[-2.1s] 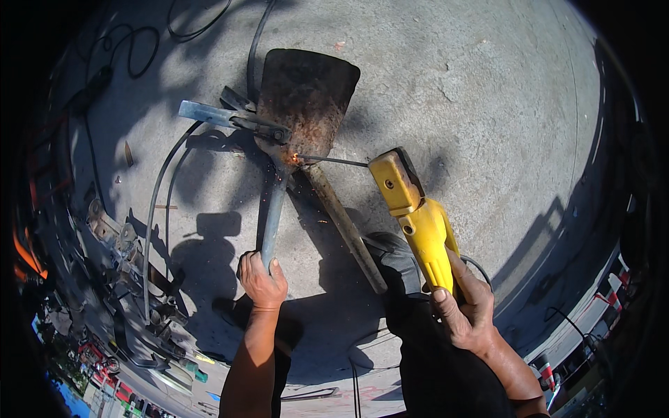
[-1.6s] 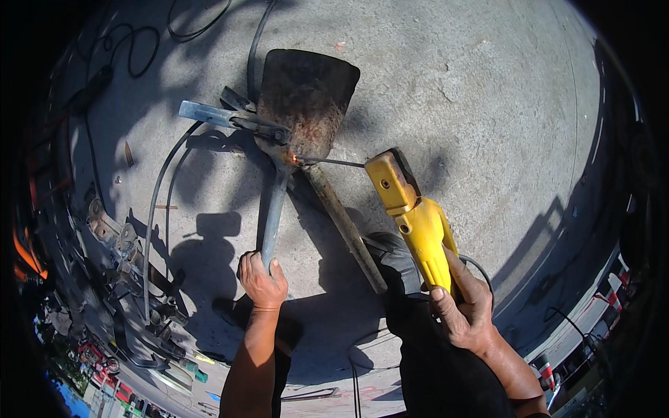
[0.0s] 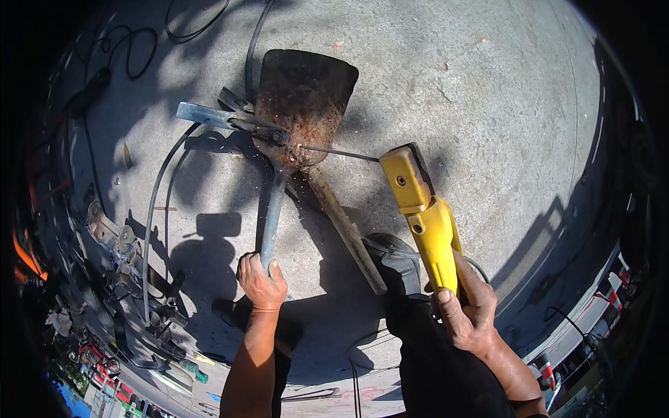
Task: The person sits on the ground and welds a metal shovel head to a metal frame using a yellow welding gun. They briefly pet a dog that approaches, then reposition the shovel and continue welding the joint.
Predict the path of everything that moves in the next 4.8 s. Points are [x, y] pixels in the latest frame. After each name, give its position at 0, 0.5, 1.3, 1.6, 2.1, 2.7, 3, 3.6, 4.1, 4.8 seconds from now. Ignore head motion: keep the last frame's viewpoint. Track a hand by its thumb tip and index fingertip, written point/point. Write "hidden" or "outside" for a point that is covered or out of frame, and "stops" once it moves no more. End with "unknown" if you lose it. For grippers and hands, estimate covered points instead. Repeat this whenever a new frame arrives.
rusty shovel with metal pipe handle: hidden [296, 140] [297, 141] [297, 141] [295, 140] [296, 140] [297, 141] [296, 141] [306, 163] [302, 161]
yellow welding electrode holder: [428, 217] [416, 221] [412, 220] [412, 219] [439, 216] [431, 225] [436, 225] [463, 237] [501, 259] [507, 280]
right hand: [438, 293]/[447, 252] [430, 292]/[438, 252] [429, 291]/[436, 251] [429, 291]/[437, 252] [446, 293]/[452, 248] [442, 295]/[449, 257] [444, 296]/[452, 256] [464, 308]/[463, 270] [491, 322]/[477, 294] [482, 342]/[480, 309]

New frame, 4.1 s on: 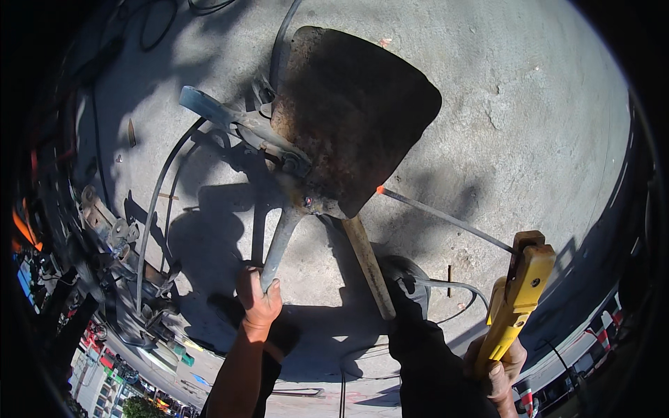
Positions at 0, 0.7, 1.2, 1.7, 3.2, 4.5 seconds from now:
rusty shovel with metal pipe handle: [326, 162] [322, 160] [335, 163] [339, 161] [331, 144] [285, 153]
yellow welding electrode holder: [515, 305] [517, 327] [491, 342] [485, 338] [509, 318] [513, 329]
left hand: [279, 280]/[264, 275] [277, 280]/[262, 276] [283, 276]/[266, 273] [280, 276]/[268, 276] [261, 288]/[249, 287] [256, 307]/[239, 303]
right hand: [494, 368]/[484, 333] [481, 384]/[484, 349] [472, 387]/[476, 352] [472, 384]/[474, 349] [488, 373]/[482, 340] [501, 385]/[483, 354]

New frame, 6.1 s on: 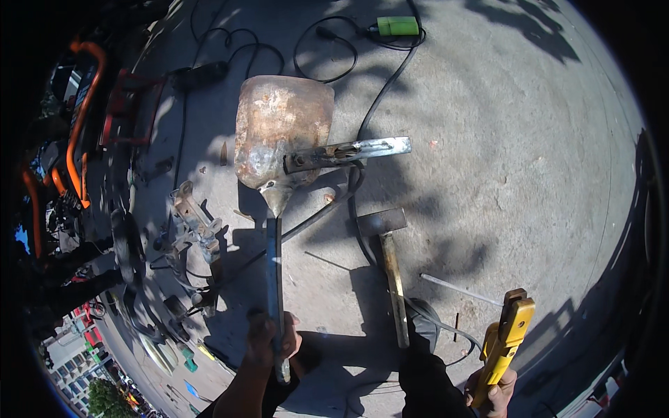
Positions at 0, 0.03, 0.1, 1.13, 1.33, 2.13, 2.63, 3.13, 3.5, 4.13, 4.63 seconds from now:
rusty shovel with metal pipe handle: [276, 167] [277, 169] [281, 171] [258, 184] [265, 191] [296, 181] stops
yellow welding electrode holder: [504, 345] [504, 345] [502, 345] [451, 284] [433, 274] [436, 268] [429, 269] [429, 270] [447, 274] [437, 272] [430, 269]
left hand: [264, 320]/[295, 322] [265, 320]/[296, 323] [267, 320]/[297, 325] [238, 359]/[275, 359] [249, 362]/[281, 361] [283, 340]/[304, 346] [284, 344]/[304, 350] stops
right hand: [489, 388]/[485, 371] [489, 388]/[485, 371] [488, 388]/[482, 372] [446, 362]/[460, 316] [433, 356]/[446, 309] [430, 343]/[451, 302] [425, 343]/[445, 301] [425, 343]/[445, 301] [435, 349]/[451, 307] [428, 345]/[446, 306] [425, 341]/[443, 301]

